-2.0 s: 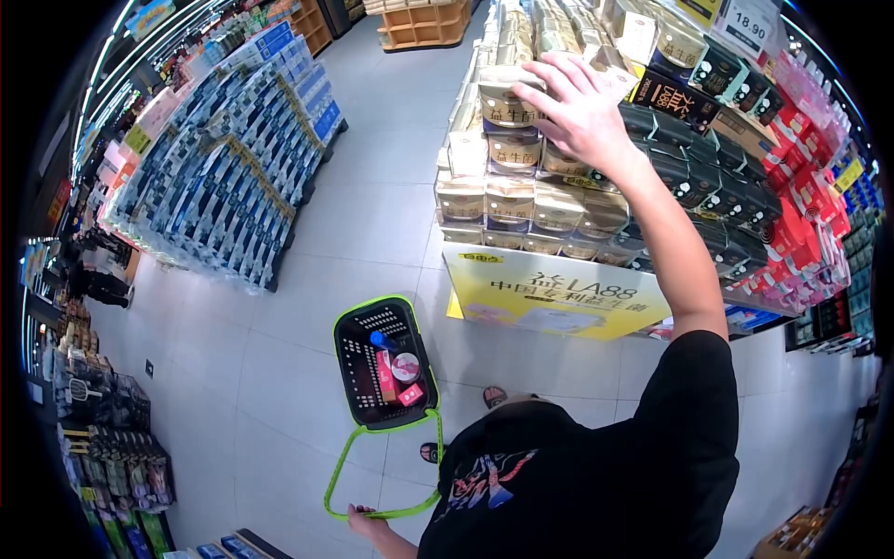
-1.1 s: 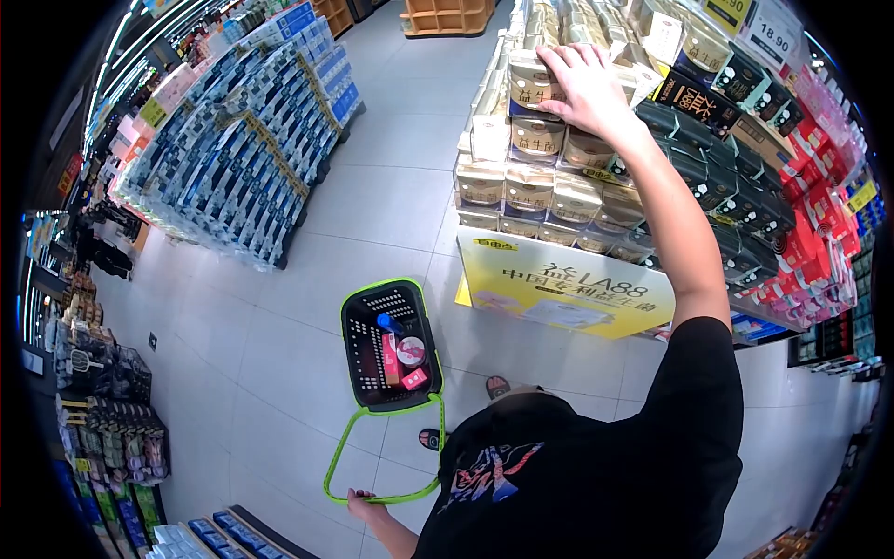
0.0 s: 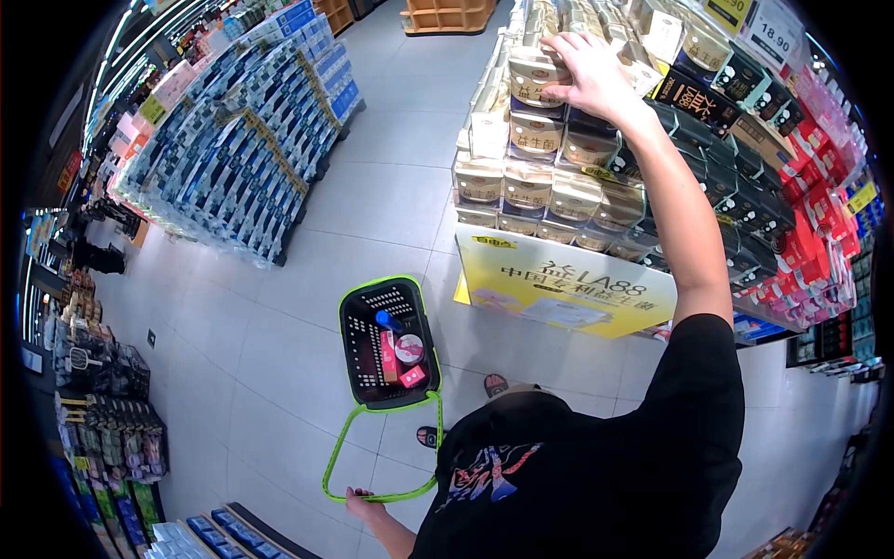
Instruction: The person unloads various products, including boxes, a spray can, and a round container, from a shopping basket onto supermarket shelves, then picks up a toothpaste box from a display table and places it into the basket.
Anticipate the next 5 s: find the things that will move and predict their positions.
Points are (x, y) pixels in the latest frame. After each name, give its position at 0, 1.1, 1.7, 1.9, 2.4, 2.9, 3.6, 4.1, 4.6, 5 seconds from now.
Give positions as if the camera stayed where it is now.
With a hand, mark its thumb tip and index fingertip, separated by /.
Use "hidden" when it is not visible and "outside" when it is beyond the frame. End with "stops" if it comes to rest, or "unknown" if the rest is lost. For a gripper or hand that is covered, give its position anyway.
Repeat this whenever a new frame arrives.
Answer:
black wheeled shopping basket with green handle: (390, 344) (391, 343) (387, 342) (380, 348) (362, 348) (343, 320) (335, 294) (312, 279) (311, 266) (320, 253)
left hand: (345, 489)/(353, 493) (345, 487)/(352, 491) (341, 477)/(348, 481) (344, 480)/(348, 484) (343, 472)/(343, 473) (351, 437)/(353, 438) (304, 411)/(307, 412) (285, 374)/(284, 377) (270, 348)/(267, 352) (272, 334)/(269, 338)
right hand: (552, 84)/(549, 39) (568, 92)/(564, 59) (467, 341)/(452, 322) (455, 420)/(439, 407) (433, 428)/(422, 416) (401, 458)/(404, 444) (347, 428)/(355, 419) (299, 401)/(310, 394) (279, 373)/(290, 372) (285, 364)/(294, 360)

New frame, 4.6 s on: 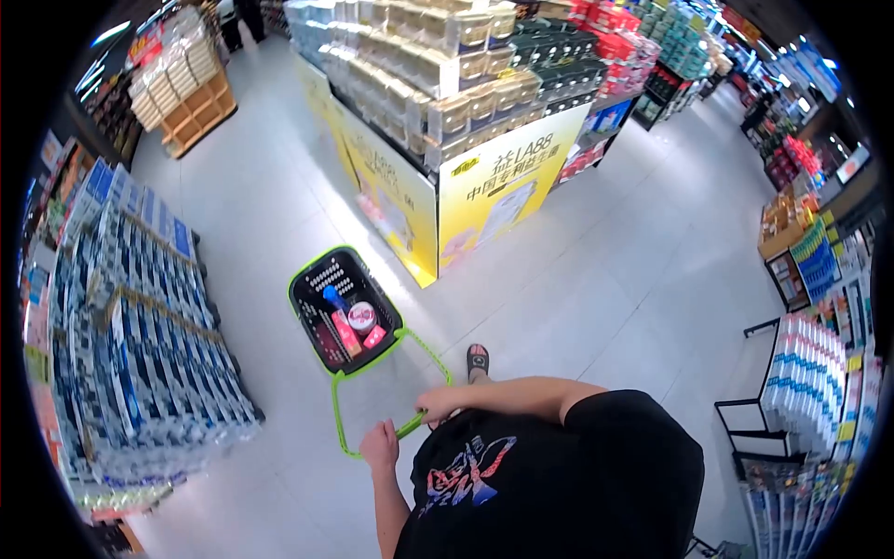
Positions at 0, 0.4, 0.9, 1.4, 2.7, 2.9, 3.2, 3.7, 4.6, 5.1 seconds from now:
black wheeled shopping basket with green handle: (346, 312) (338, 300) (312, 266) (283, 220) (253, 126) (249, 122) (238, 113) (237, 101) (251, 81) (267, 72)
left hand: (389, 420)/(386, 433) (373, 411)/(371, 424) (334, 379)/(335, 391) (319, 307)/(319, 320) (259, 174)/(258, 175) (250, 167)/(249, 168) (231, 152)/(231, 151) (201, 144)/(203, 140) (206, 110)/(208, 109) (220, 94)/(224, 91)
right hand: (424, 425)/(426, 417) (415, 417)/(413, 408) (376, 383)/(373, 379) (348, 302)/(349, 302) (280, 146)/(289, 150) (271, 142)/(281, 146) (248, 138)/(257, 140) (215, 132)/(217, 139) (209, 114)/(213, 116) (222, 96)/(224, 101)

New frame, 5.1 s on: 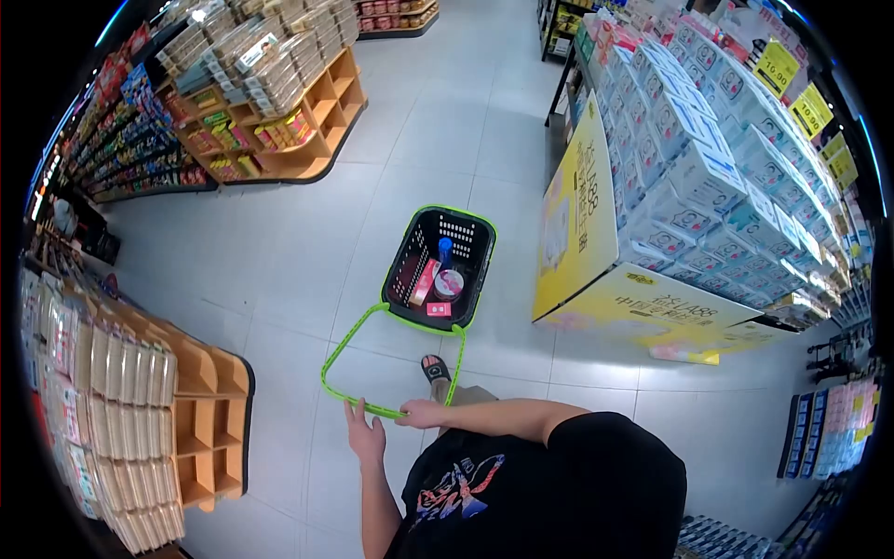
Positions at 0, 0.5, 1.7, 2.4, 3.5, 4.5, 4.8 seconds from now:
black wheeled shopping basket with green handle: (439, 270) (446, 193) (489, 107) (496, 75) (495, 110) (495, 61) (502, 52)
pink mosquito repellent box: (439, 309) (439, 309) (439, 309) (439, 309) (495, 131) (511, 65) (533, 43)
left hand: (377, 423)/(361, 404) (383, 323)/(385, 308) (438, 182)/(431, 182) (473, 122)/(471, 127) (488, 83)/(486, 87) (475, 74)/(472, 77) (474, 69)/(473, 71)
right hand: (397, 425)/(405, 421) (417, 336)/(426, 334) (490, 190)/(490, 189) (516, 127)/(515, 127) (504, 136)/(501, 130) (518, 64)/(521, 70) (536, 42)/(544, 50)

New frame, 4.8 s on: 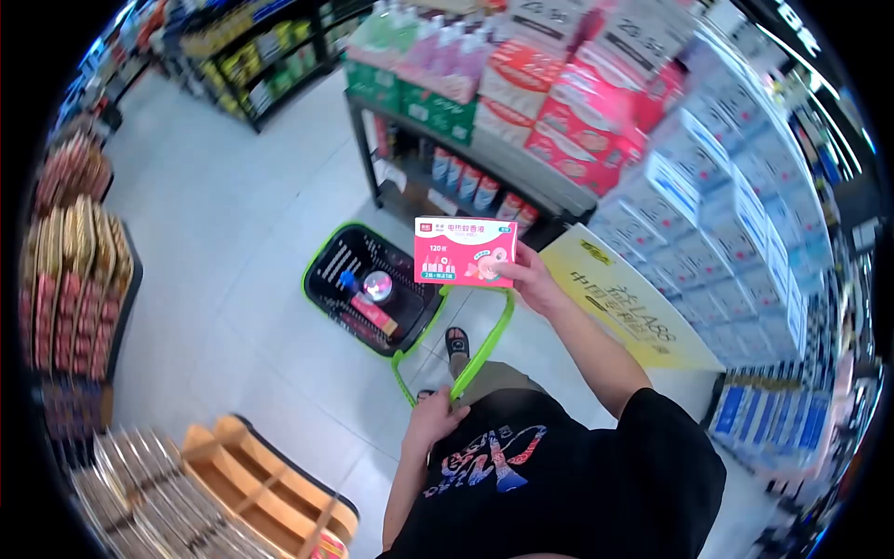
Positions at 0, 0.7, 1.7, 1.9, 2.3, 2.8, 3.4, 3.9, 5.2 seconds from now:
black wheeled shopping basket with green handle: (374, 289) (415, 276) (390, 266) (395, 266) (408, 265) (395, 267) (396, 265) (407, 262) (410, 260)
pink mosquito repellent box: (464, 252) (670, 146) (653, 123) (649, 126) (644, 123) (676, 117) (665, 130) (665, 126) (652, 124)
left hand: (466, 409)/(448, 400) (457, 356)/(439, 353) (441, 326)/(430, 319) (450, 328)/(439, 320) (462, 326)/(449, 320) (459, 329)/(447, 322) (464, 327)/(452, 321) stops
right hand: (498, 265)/(495, 243) (716, 140)/(731, 130) (658, 81)/(680, 88) (654, 97)/(680, 95) (650, 97)/(689, 88) (715, 103)/(727, 84) (709, 126)/(693, 95) (706, 111)/(677, 91) (702, 84)/(692, 62)

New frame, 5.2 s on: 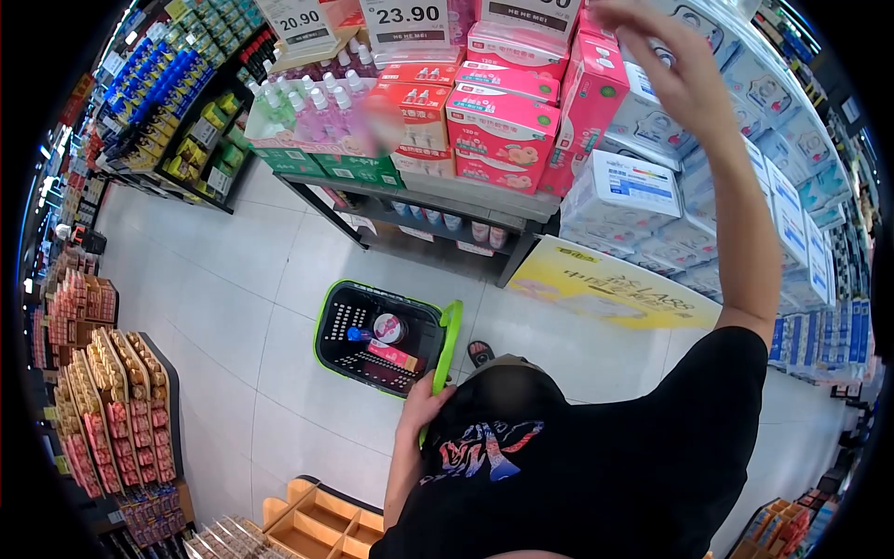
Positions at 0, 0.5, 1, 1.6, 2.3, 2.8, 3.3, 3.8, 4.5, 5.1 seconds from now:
black wheeled shopping basket with green handle: (381, 340) (381, 345) (390, 342) (366, 348) (353, 345) (322, 333) (282, 321) (241, 322) (203, 293) (190, 275)
left hand: (453, 387)/(444, 377) (448, 387)/(441, 377) (448, 382)/(443, 375) (449, 390)/(437, 382) (436, 418)/(432, 422) (428, 414)/(423, 422) (394, 405)/(388, 404) (324, 384)/(322, 386) (241, 339)/(245, 349) (226, 331)/(228, 335)
right hand: (628, 38)/(599, 9) (514, 178)/(514, 153) (574, 214)/(579, 179) (526, 263)/(525, 246) (463, 349)/(451, 348) (449, 355)/(447, 349) (413, 348)/(409, 349) (339, 351)/(336, 350) (252, 326)/(250, 326) (234, 329)/(235, 325)

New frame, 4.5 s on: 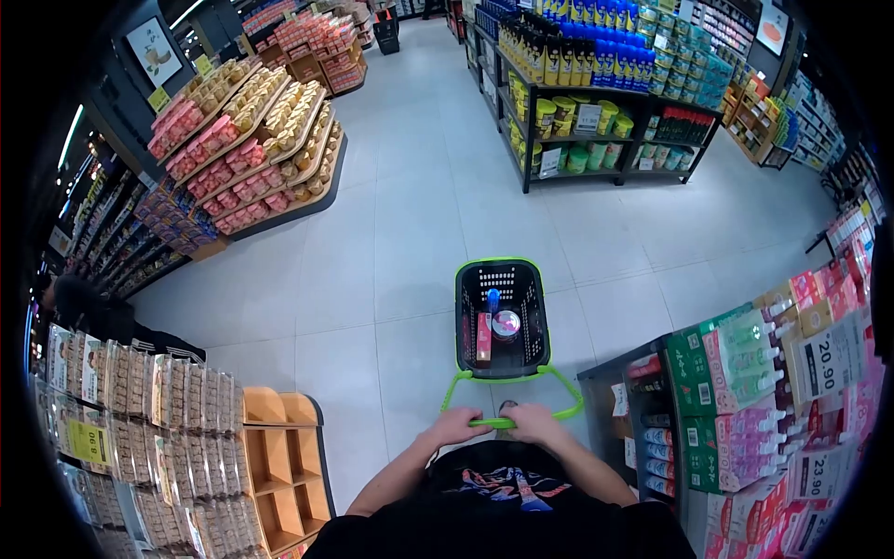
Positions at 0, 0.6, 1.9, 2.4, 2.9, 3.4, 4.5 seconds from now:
black wheeled shopping basket with green handle: (501, 320) (490, 253) (482, 214) (509, 220) (515, 225) (492, 216) (445, 247)
left hand: (492, 429)/(478, 425) (474, 374)/(466, 371) (441, 318)/(435, 315) (474, 306)/(467, 305) (464, 313)/(457, 315) (417, 299)/(419, 299) (337, 304)/(344, 300)
right hand: (513, 429)/(506, 418) (483, 384)/(483, 373) (451, 320)/(459, 313) (488, 300)/(499, 301) (484, 307)/(500, 320) (430, 299)/(446, 318) (341, 309)/(354, 325)

